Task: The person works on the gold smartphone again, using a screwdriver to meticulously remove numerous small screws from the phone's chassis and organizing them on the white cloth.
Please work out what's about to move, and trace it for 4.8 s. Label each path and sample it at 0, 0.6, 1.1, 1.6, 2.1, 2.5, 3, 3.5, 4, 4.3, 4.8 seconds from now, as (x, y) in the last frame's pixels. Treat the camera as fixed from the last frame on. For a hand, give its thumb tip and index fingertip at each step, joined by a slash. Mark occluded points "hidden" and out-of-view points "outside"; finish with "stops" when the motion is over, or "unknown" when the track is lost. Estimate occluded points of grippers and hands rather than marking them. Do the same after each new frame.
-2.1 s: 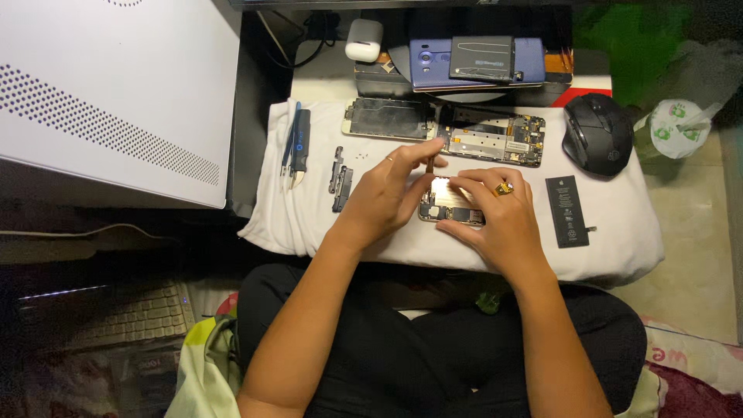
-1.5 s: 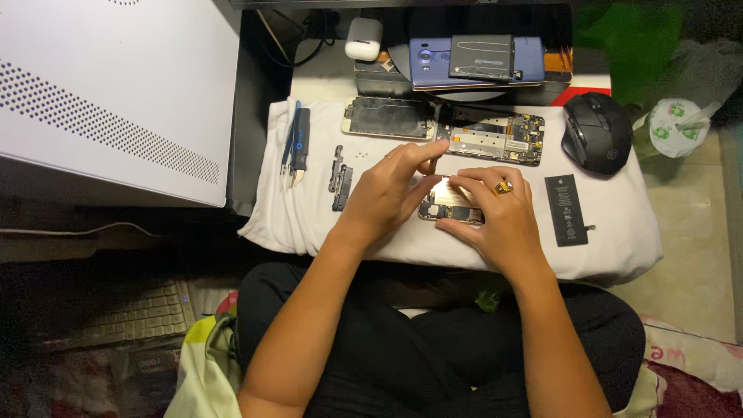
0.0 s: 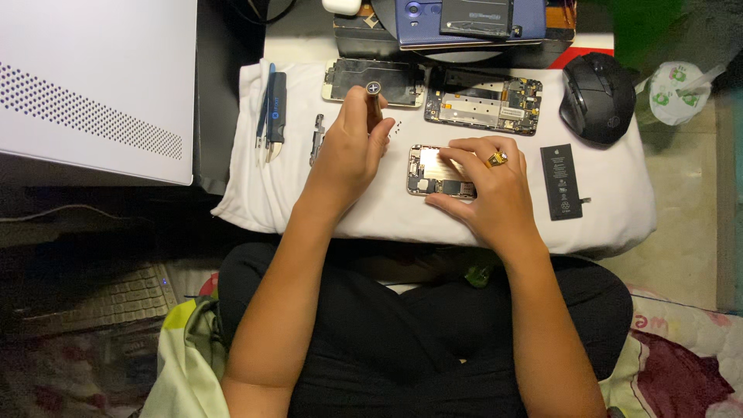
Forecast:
precision screwdriver: (374, 109) (386, 113) (414, 130) (429, 151) (425, 147) (424, 149) (420, 143) (423, 141) (423, 141) (420, 138) (377, 108)
left hand: (389, 116)/(380, 107) (401, 128)/(389, 89) (424, 148)/(421, 93) (431, 161)/(454, 121) (427, 161)/(441, 123) (427, 163)/(440, 124) (427, 158)/(435, 120) (428, 156)/(444, 109) (429, 157)/(444, 113) (423, 158)/(438, 107) (391, 125)/(373, 68)

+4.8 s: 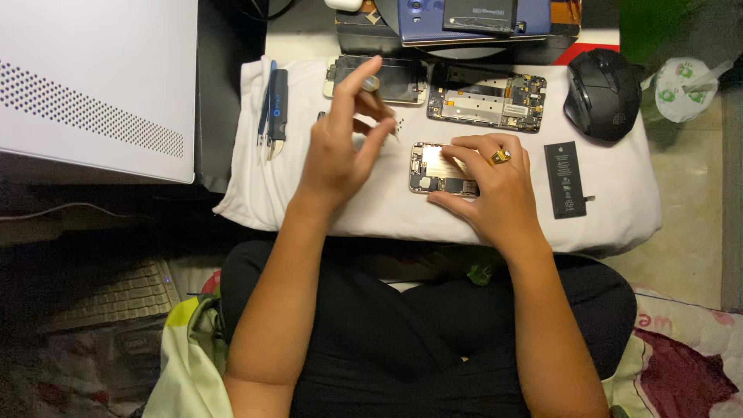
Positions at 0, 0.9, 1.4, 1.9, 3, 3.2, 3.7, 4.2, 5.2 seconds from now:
precision screwdriver: (380, 104) (351, 93) (388, 108) (402, 117) (411, 129) (417, 132) (412, 134) (416, 136) (411, 123)
left hand: (394, 122)/(375, 64) (366, 100)/(356, 86) (398, 120)/(382, 82) (410, 134)/(401, 83) (421, 138)/(422, 105) (421, 139)/(434, 108) (423, 138)/(424, 116) (422, 134)/(428, 123) (416, 141)/(415, 93)

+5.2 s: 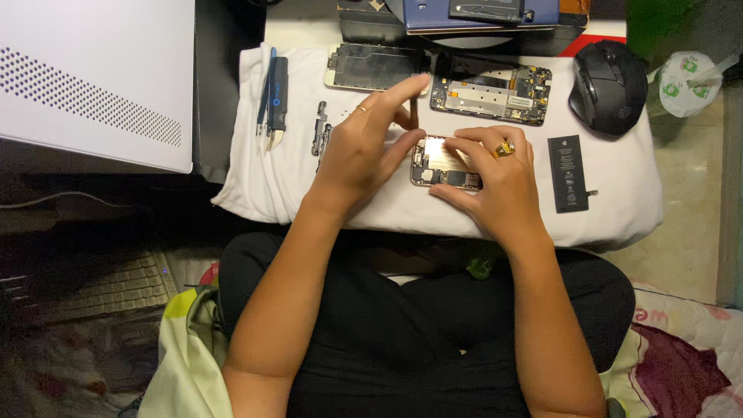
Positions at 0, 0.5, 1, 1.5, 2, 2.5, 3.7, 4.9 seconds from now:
precision screwdriver: (414, 113) (371, 90) (378, 98) (374, 95) (411, 111) (424, 138) (420, 140) (418, 148)
left hand: (420, 132)/(420, 82) (383, 101)/(378, 67) (390, 108)/(386, 92) (389, 102)/(381, 83) (416, 129)/(414, 79) (426, 149)/(444, 114) (433, 146)/(436, 129) (431, 144)/(426, 143)

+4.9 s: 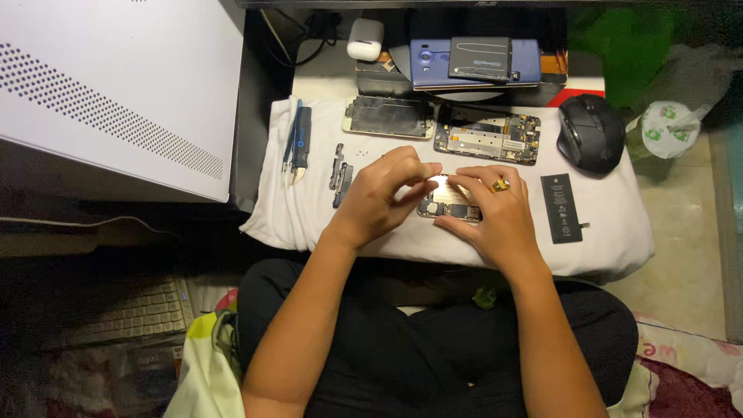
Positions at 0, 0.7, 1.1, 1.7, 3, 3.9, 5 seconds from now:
precision screwdriver: (423, 185) (423, 180) (426, 178) (423, 176) (426, 171) (385, 145) (385, 144)
left hand: (434, 181)/(429, 180) (431, 176)/(431, 173) (437, 174)/(438, 173) (432, 172)/(429, 171) (432, 181)/(439, 154) (401, 146)/(392, 141) (396, 148)/(389, 135)
right hand: (437, 219)/(450, 181) (436, 219)/(449, 181) (436, 219)/(449, 181) (436, 219)/(450, 181) (436, 220)/(451, 182) (436, 218)/(450, 182) (465, 224)/(468, 178)

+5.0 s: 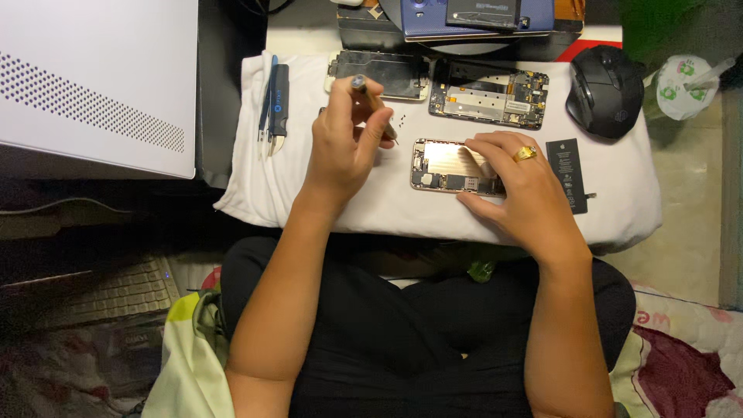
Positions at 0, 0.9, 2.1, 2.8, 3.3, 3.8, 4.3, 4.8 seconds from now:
precision screwdriver: (373, 106) (414, 125) (434, 135) (434, 132) (416, 112) (392, 104) (384, 103) (431, 131)
left hand: (385, 110)/(377, 95) (424, 143)/(417, 97) (437, 146)/(456, 101) (436, 146)/(455, 101) (422, 135)/(417, 76) (401, 118)/(395, 99) (396, 113)/(390, 84) (434, 152)/(439, 100)

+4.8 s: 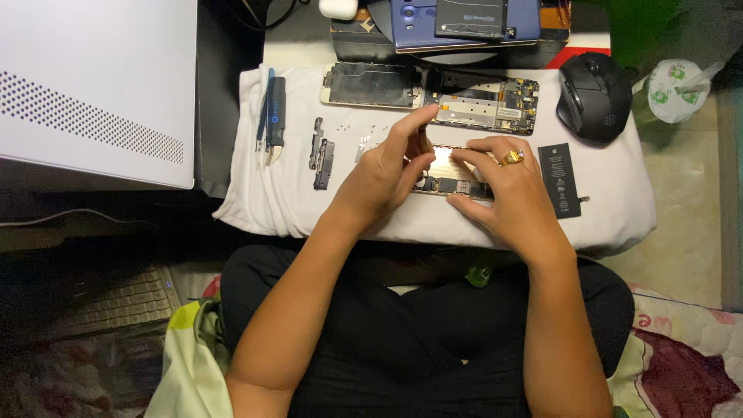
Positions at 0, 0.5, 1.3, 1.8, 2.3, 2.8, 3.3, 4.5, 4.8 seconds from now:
precision screwdriver: (424, 139) (435, 157) (431, 151) (426, 149) (430, 152) stops
opened gold smartphone chassis: (450, 172) (452, 173) (453, 173) (465, 172) stops
left hand: (428, 159)/(430, 109) (441, 168)/(459, 129) (437, 163)/(447, 123) (435, 161)/(442, 121) (437, 163)/(447, 127) (436, 163)/(445, 124) (436, 159)/(448, 123) (429, 162)/(452, 125) (428, 165)/(450, 127)
right hand: (451, 197)/(454, 155) (455, 197)/(454, 156) (448, 199)/(454, 173) (435, 196)/(444, 184) (432, 195)/(440, 184) (435, 197)/(439, 176) (434, 207)/(428, 195) (438, 239)/(424, 199) (438, 237)/(426, 199)

